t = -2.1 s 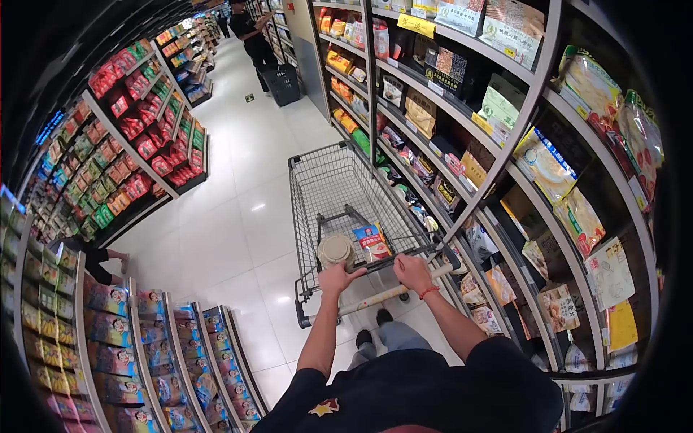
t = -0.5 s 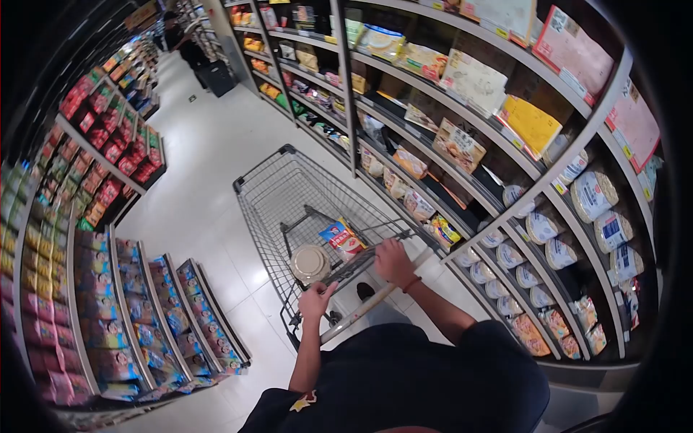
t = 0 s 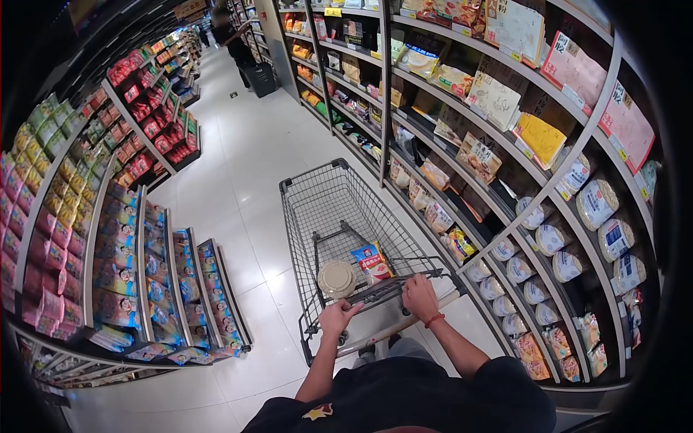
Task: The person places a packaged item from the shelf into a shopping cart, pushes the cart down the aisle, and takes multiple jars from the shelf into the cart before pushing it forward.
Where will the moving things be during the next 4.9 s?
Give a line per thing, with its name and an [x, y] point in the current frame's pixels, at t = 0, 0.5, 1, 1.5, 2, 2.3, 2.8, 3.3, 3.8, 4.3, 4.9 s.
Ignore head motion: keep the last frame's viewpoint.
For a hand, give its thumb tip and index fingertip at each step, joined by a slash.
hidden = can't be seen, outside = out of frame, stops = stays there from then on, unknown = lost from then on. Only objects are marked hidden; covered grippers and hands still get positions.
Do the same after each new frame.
wire shopping cart: [349, 244] [384, 283] [400, 340] [447, 362] [488, 370] [512, 358] [531, 343] [533, 342] [525, 346] [514, 340] [500, 326]
red and blue Quaker oatmeal bag: [371, 263] [379, 282] [396, 291] [419, 310] [441, 322] [452, 323] [463, 320] [465, 317] [461, 316] [457, 313] [448, 301]
oat jar with beige lid: [337, 279] [370, 318] [393, 359] [430, 385] [470, 393] [496, 384] [517, 370] [517, 370] [508, 373] [495, 369] [480, 353]
left hand: [363, 305]/[348, 311] [379, 339]/[363, 342] [413, 366]/[394, 365] [454, 387]/[433, 387] [488, 395]/[468, 396] [501, 392]/[483, 395] [516, 385]/[500, 388] [520, 383]/[502, 387] [513, 386]/[495, 388] [503, 389]/[491, 387] [495, 377]/[480, 374]
right hand: [406, 291]/[409, 288] [429, 328]/[428, 328] [457, 368]/[456, 362] [492, 381]/[493, 376] [521, 383]/[522, 381] [537, 380]/[538, 379] [552, 370]/[551, 369] [552, 369]/[551, 368] [548, 371]/[547, 371] [538, 367]/[537, 367] [526, 358]/[525, 355]

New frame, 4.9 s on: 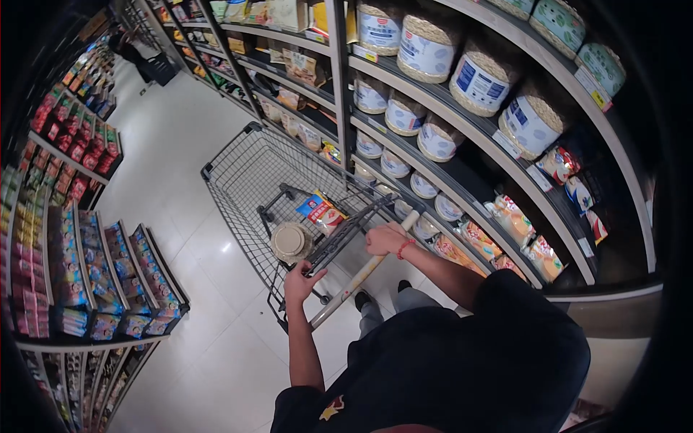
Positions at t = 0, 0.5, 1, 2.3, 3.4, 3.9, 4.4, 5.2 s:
wire shopping cart: [292, 206] [285, 197] [294, 192] [313, 225] [328, 243] stops
red and blue Quaker oatmeal bag: [322, 212] [315, 201] [316, 200] [347, 230] stops
oat jar with beige lid: [290, 242] [284, 226] [291, 221] [315, 255] stops
oat jar with beige lid: [533, 122] [533, 122] [533, 122] [533, 122] [532, 128] [533, 123] [535, 133] [548, 149]
left hand: [326, 272]/[309, 270] [313, 248]/[298, 249] [312, 249]/[300, 248] [344, 292]/[337, 290] [526, 118]/[509, 94] [530, 119]/[512, 97] [529, 101]/[502, 86] [535, 105]/[521, 113]
right hand: [371, 247]/[375, 246] [353, 208]/[359, 211] [356, 210]/[362, 213] [426, 242]/[420, 244] [534, 142]/[544, 138] [527, 130]/[538, 131] [559, 125]/[549, 128] [573, 157]/[575, 146]

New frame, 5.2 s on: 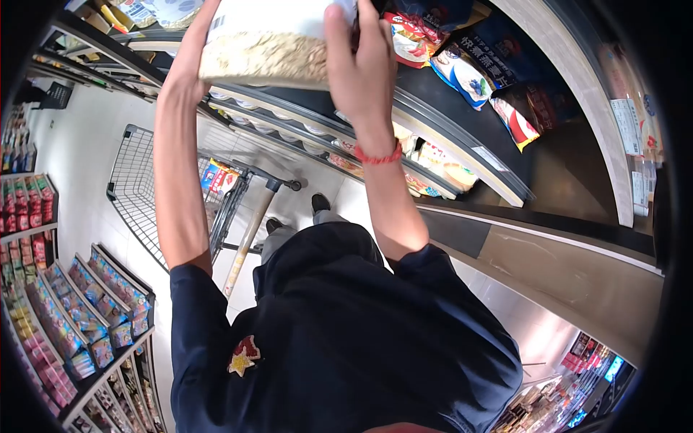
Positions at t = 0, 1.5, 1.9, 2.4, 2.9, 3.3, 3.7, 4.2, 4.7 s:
oat jar with beige lid: [276, 38] [149, 193] [157, 203] [163, 209] stops
left hand: outside/[245, 7] [141, 208]/[149, 199] [151, 217]/[155, 208] [155, 227]/[163, 222] [191, 225]/[176, 224] [202, 235]/[180, 218] [200, 243]/[181, 224] [204, 224]/[199, 217] [202, 226]/[212, 224]
right hand: [334, 23]/outside [157, 168]/[156, 170] [160, 179]/[157, 183] [168, 187]/[172, 192] [188, 218]/[195, 203] [189, 224]/[196, 208] [197, 232]/[198, 219] [172, 225]/[174, 222] [218, 188]/[214, 188]

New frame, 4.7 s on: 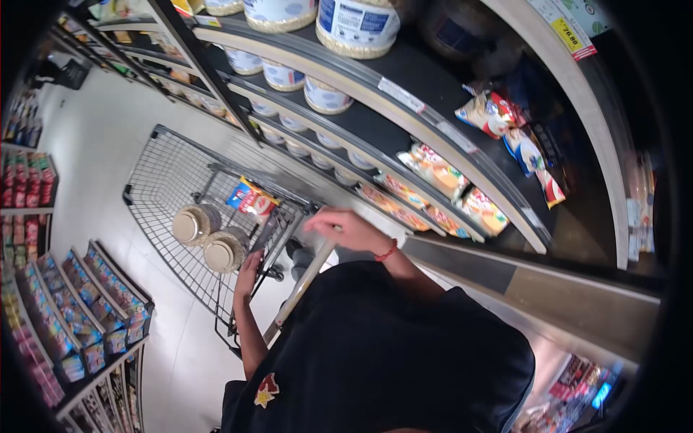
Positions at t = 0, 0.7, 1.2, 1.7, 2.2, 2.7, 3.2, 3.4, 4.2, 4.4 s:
oat jar with beige lid: [358, 24] [355, 18] [352, 23] [391, 27] [389, 48] [281, 165] [226, 163] [193, 177] [176, 197] [169, 201]
left hand: [257, 254]/[263, 251] [350, 11]/outside [358, 10]/outside outside/[367, 1] [340, 24]/[380, 23] [218, 216]/[247, 171] [166, 226]/[173, 206] [150, 215]/[168, 205] [148, 206]/[155, 203] [148, 211]/[154, 207]
right hand: [319, 225]/[311, 224] [394, 19]/outside [405, 18]/[379, 7] outside [485, 44]/[459, 25] [344, 148]/[319, 132] [235, 149]/[228, 151] [196, 153]/[192, 154] [170, 175]/[169, 183] [167, 180]/[170, 181]

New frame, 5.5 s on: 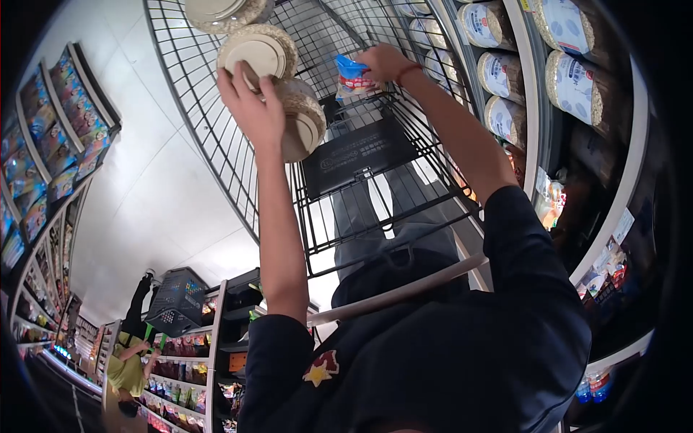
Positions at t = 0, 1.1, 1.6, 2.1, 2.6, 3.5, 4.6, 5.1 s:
red and blue Quaker oatmeal bag: [357, 76] [263, 104] [259, 111] stops
left hand: [268, 78]/[240, 63] [272, 135]/[236, 120] [423, 58]/[392, 22] unknown
right hand: [364, 74]/[358, 66] [421, 186]/[415, 169] unknown

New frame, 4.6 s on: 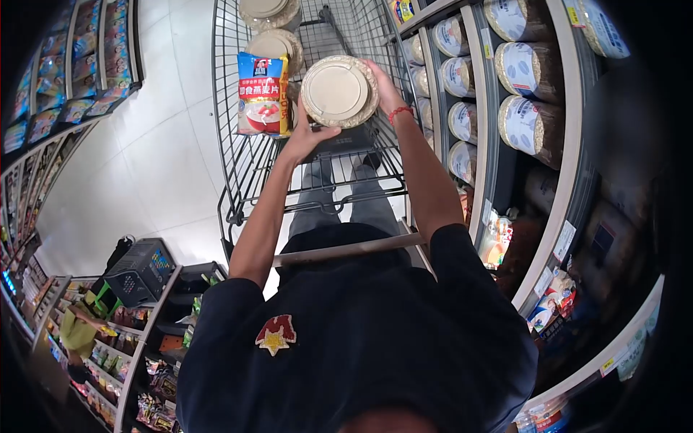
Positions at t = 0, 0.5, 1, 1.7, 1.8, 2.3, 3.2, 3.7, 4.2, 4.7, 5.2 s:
oat jar with beige lid: hidden hidden hidden hidden hidden hidden [615, 75] [633, 134] [580, 139] [334, 58] [330, 43]
left hand: [340, 130]/[306, 89] [338, 114]/[322, 100] [329, 116]/[322, 117] [413, 173]/[406, 158] [418, 174]/[414, 157] unknown
right hand: [371, 59]/[353, 61] [359, 68]/[350, 72] [336, 105]/[338, 102] [613, 262]/[625, 233] [613, 237]/[620, 209] unknown

